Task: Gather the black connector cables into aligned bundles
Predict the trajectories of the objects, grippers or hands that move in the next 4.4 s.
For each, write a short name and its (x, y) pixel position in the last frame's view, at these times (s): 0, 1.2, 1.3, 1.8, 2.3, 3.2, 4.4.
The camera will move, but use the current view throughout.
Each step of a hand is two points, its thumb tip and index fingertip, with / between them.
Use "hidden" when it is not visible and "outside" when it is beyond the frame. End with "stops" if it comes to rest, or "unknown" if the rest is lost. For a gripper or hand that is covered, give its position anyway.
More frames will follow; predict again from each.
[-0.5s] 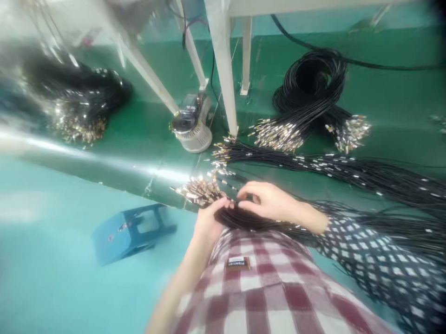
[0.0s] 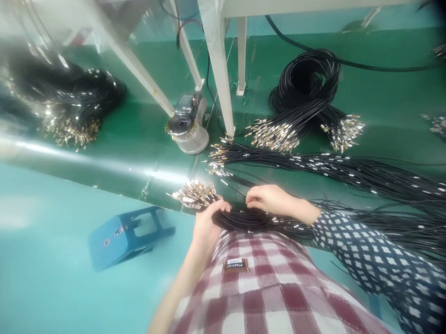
left hand: (224, 200)/(221, 205) (223, 201)/(220, 190) (223, 202)/(220, 192) (222, 202)/(223, 199) (221, 199)/(221, 195) (219, 197)/(218, 196) (222, 200)/(223, 196)
right hand: (250, 206)/(251, 208) (226, 181)/(229, 184) (221, 179)/(223, 181) (225, 189)/(220, 192) (244, 207)/(242, 211) (237, 178)/(237, 179) (261, 206)/(258, 205)

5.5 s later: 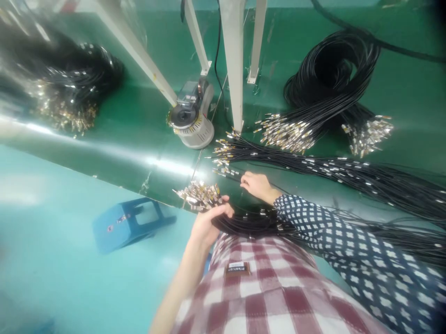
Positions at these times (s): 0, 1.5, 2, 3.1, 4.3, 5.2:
bundle of black connector cables: (234, 225) (252, 258) (245, 245) (241, 237) (240, 233) (242, 236)
left hand: (224, 205)/(227, 198) (232, 248)/(232, 234) (230, 229)/(228, 219) (226, 219)/(222, 205) (224, 210)/(226, 209) (225, 216)/(227, 211)
right hand: (241, 184)/(242, 184) (259, 176)/(261, 180) (247, 194)/(244, 199) (217, 203)/(229, 214) (257, 200)/(254, 200) (260, 216)/(254, 213)

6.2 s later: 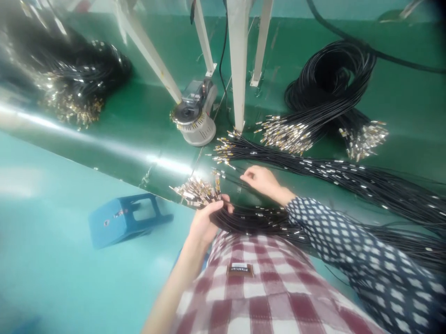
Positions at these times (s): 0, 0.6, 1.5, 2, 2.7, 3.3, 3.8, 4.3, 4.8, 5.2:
right hand: (240, 182)/(243, 184) (259, 209)/(261, 210) (241, 215)/(243, 211) (224, 191)/(222, 194) (243, 182)/(243, 186) (249, 208)/(248, 210) (240, 208)/(241, 216) (251, 182)/(253, 184) (250, 206)/(251, 206) (282, 215)/(284, 214)

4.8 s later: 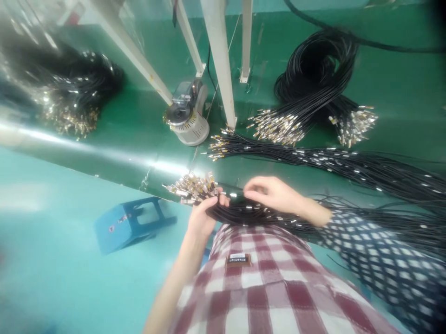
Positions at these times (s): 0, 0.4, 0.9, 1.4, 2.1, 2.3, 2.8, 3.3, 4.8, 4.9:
left hand: (217, 198)/(221, 192) (216, 200)/(219, 195) (215, 205)/(220, 199) (216, 206)/(220, 203) (217, 204)/(219, 191) (219, 203)/(222, 190) (219, 205)/(221, 197) (220, 205)/(223, 193) (232, 205)/(225, 197) (232, 206)/(226, 199)
right hand: (243, 196)/(244, 197) (276, 203)/(279, 203) (237, 190)/(240, 196) (231, 188)/(233, 188) (239, 190)/(240, 193) (255, 206)/(258, 208) (254, 211)/(257, 210) (237, 198)/(241, 206) (245, 211)/(249, 216) (245, 214)/(251, 219)

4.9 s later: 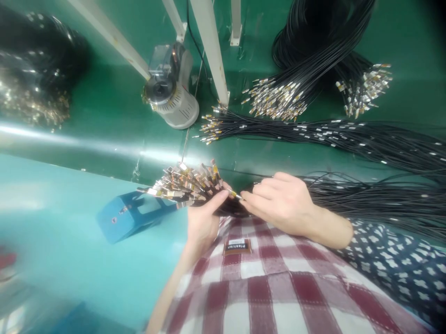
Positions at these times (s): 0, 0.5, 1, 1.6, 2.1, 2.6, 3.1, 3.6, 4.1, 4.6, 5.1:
bundle of black connector cables: (226, 205) (224, 204) (225, 205) (231, 203) (234, 202) (236, 205) stops
left hand: (228, 192)/(221, 185) (225, 198)/(223, 197) (228, 197)/(224, 193) (229, 189)/(223, 184) (230, 182)/(220, 179) (233, 185)/(222, 180) (235, 184)/(226, 182) (234, 185)/(227, 183) (235, 185)/(227, 187) (235, 185)/(227, 182) (237, 185)/(229, 182)
right hand: (243, 200)/(249, 204) (236, 207)/(235, 201) (234, 204)/(233, 209) (238, 192)/(240, 202) (244, 195)/(242, 183) (237, 183)/(245, 194) (258, 185)/(255, 191) (257, 188)/(258, 194) (246, 190)/(252, 196) (242, 190)/(251, 202) (246, 188)/(248, 201)

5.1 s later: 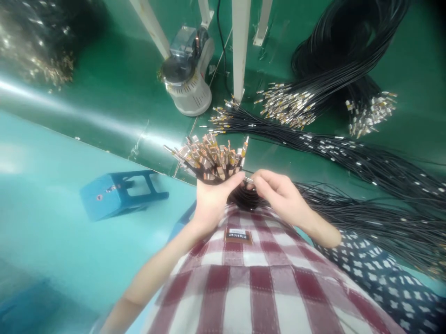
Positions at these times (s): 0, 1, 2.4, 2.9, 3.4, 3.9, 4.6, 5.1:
bundle of black connector cables: (240, 196) (231, 187) (234, 192) (237, 195) stops
left hand: (244, 174)/(235, 171) (233, 171)/(225, 158) (239, 170)/(233, 169) (247, 175)/(240, 174) (251, 175)/(244, 175) (252, 178)/(244, 172) (246, 174)/(237, 164) (246, 176)/(240, 168)
right hand: (252, 179)/(250, 192) (230, 161)/(229, 164) (252, 184)/(251, 197) (248, 183)/(248, 197) (252, 183)/(255, 199) (252, 184)/(250, 198) (258, 182)/(259, 197) (254, 180)/(256, 194)

